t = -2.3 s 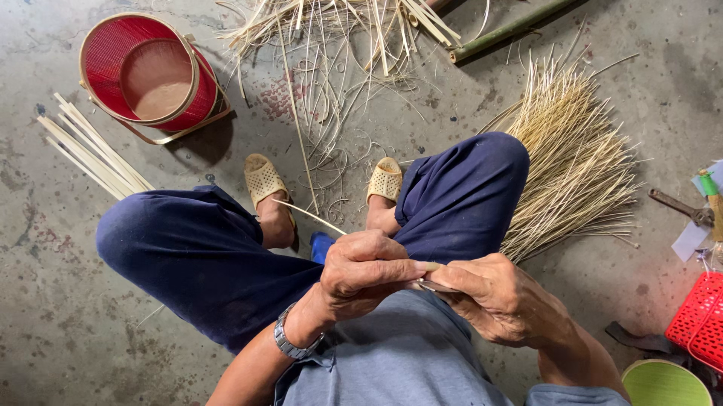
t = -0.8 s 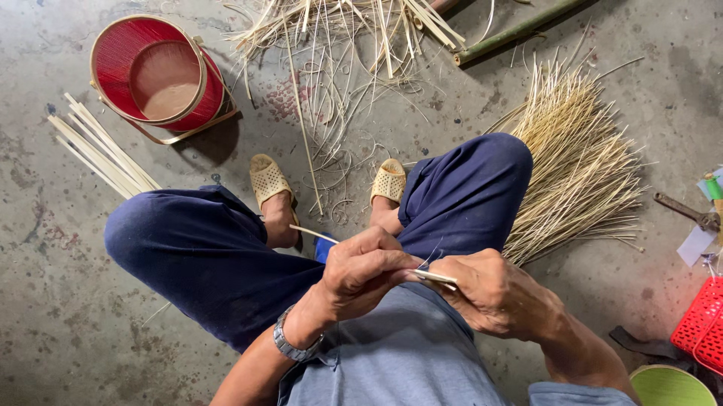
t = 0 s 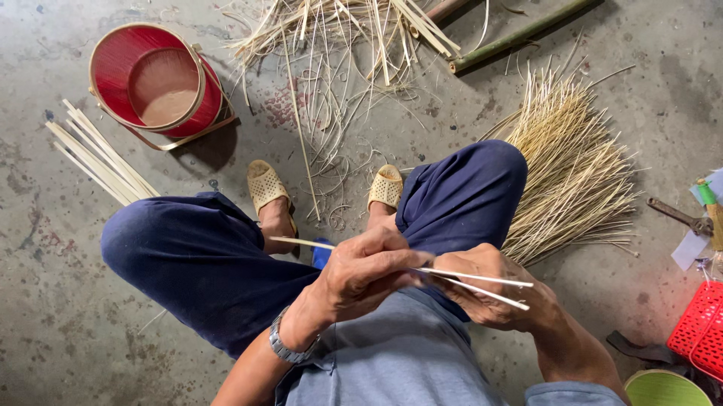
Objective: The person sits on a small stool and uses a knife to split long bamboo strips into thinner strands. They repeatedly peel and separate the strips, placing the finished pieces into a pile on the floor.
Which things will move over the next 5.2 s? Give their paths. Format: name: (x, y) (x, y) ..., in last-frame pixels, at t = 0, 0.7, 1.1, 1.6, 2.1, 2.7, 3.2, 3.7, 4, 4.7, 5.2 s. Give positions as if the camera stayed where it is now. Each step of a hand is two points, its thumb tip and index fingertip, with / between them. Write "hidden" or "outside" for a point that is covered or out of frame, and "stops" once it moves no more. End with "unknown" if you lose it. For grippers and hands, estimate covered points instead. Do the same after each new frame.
knife with wooden handle: (435, 276) (439, 271) (453, 270) (444, 265) (435, 266) (438, 261) (429, 260) (430, 259) (424, 262) (429, 254) (433, 252)
thin bamboo strip: (401, 266) (441, 269) (475, 267) (495, 261) (506, 260) (518, 253) (523, 250) (527, 243) (532, 244) (537, 235) (544, 237)
left hand: (415, 283)/(419, 256) (417, 274)/(419, 254) (396, 268)/(398, 257) (403, 280)/(404, 250) (395, 268)/(395, 258) (401, 270)/(400, 250) (403, 274)/(408, 248) (390, 266)/(390, 255) (400, 267)/(401, 254) (389, 265)/(388, 255) (395, 270)/(396, 242)
right hand: (434, 284)/(441, 278) (432, 280)/(440, 277) (440, 278)/(438, 272) (436, 276)/(438, 269) (433, 281)/(428, 268) (434, 275)/(428, 264) (431, 275)/(429, 269) (428, 271)/(423, 263) (426, 273)/(419, 266) (429, 266)/(422, 258) (432, 265)/(426, 258)

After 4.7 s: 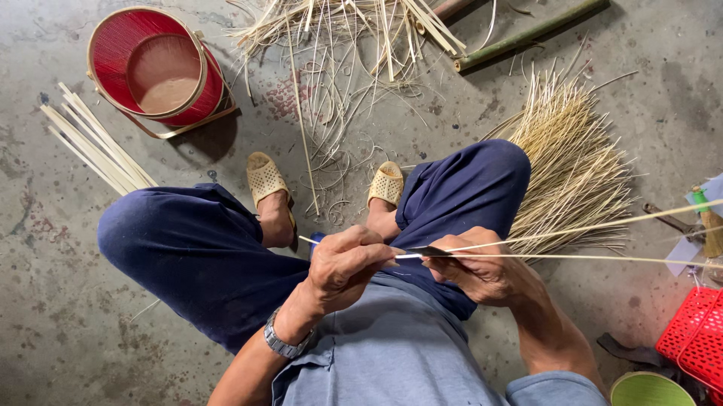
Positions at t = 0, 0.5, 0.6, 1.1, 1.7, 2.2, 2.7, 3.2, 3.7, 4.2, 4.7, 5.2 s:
knife with wooden handle: (432, 253) (436, 250) (444, 249) (427, 254) (439, 249) (422, 254) (427, 245) (454, 235) (447, 236) (456, 232) (454, 246) (423, 234)
thin bamboo strip: (542, 237) (549, 239) (555, 239) (554, 226) (557, 222) (561, 209) (573, 195) (583, 140) (581, 157) (576, 175) (564, 228) (565, 202)
left hand: (391, 262)/(391, 252) (397, 268)/(400, 239) (390, 261)/(391, 243) (396, 262)/(398, 254) (378, 261)/(381, 249) (392, 263)/(396, 254) (389, 250)/(393, 240) (395, 242)/(401, 235) (390, 228)/(394, 232) (384, 228)/(392, 224) (365, 205)/(372, 209) (357, 196)/(370, 205)
right hand: (431, 265)/(424, 256) (434, 264)/(428, 257) (439, 262)/(432, 254) (423, 268)/(421, 260) (431, 259)/(426, 253) (417, 264)/(415, 259) (419, 257)/(415, 250) (428, 219)/(425, 216) (426, 218)/(423, 217) (436, 214)/(432, 213) (432, 231)/(426, 225) (394, 224)/(391, 219)

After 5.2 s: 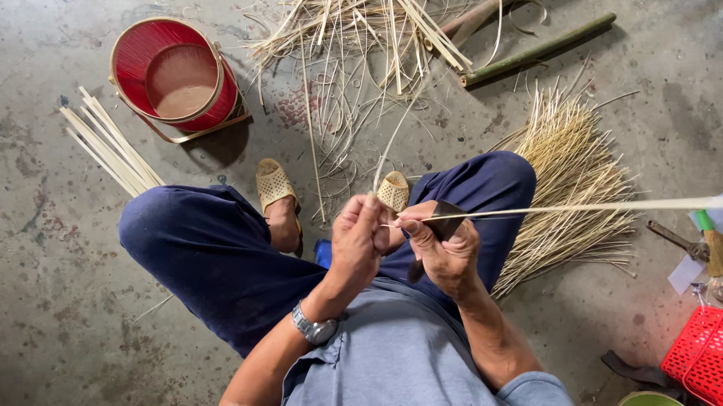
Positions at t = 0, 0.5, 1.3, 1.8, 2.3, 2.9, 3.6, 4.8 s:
knife with wooden handle: (435, 235) (424, 232) (429, 241) (431, 241) (546, 238) (513, 252) (433, 200) (381, 200)
thin bamboo strip: (571, 208) (572, 213) (564, 219) (395, 106) (586, 144) (537, 194) hidden hidden
thin bamboo strip: (311, 126) (311, 126) (311, 126) (311, 126) (311, 126) (311, 126) (311, 126) (313, 74)
left hand: (370, 199)/(382, 209) (371, 201)/(383, 203) (354, 196)/(363, 197) (400, 222)/(400, 202) (401, 222)/(404, 196) (347, 206)/(341, 198) (328, 165)/(313, 166) (326, 160)/(313, 164)
right hand: (407, 224)/(404, 220) (397, 226)/(392, 220) (397, 235)/(391, 237) (405, 209)/(400, 203) (536, 202)/(534, 206) (508, 217)/(506, 221) (425, 161)/(412, 159) (361, 170)/(352, 176)

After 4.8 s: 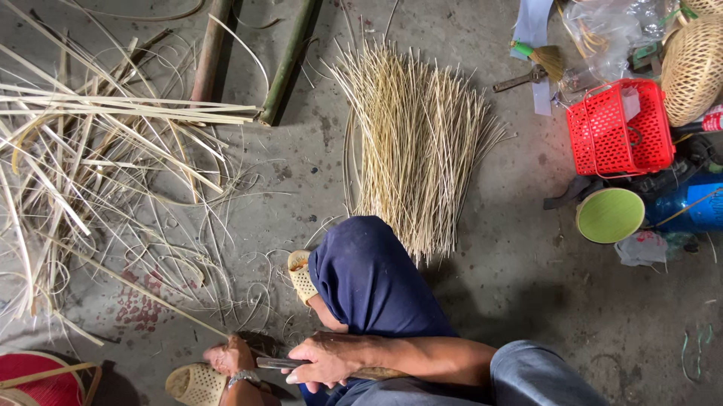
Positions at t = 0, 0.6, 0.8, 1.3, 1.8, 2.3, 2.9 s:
knife with wooden handle: (328, 368) (331, 374) (337, 369) (363, 390) outside outside (461, 355)
thin bamboo strip: (130, 284) (123, 270) (107, 275) (84, 391) outside outside outside
left hand: (238, 320)/(233, 334) (233, 313)/(227, 310) (239, 328)/(236, 321) (247, 400)/(222, 389) outside/(232, 401) outside outside
right hand: (284, 382)/(282, 377) (288, 392)/(289, 391) (292, 381)/(277, 375) outside outside outside (427, 372)/(423, 363)

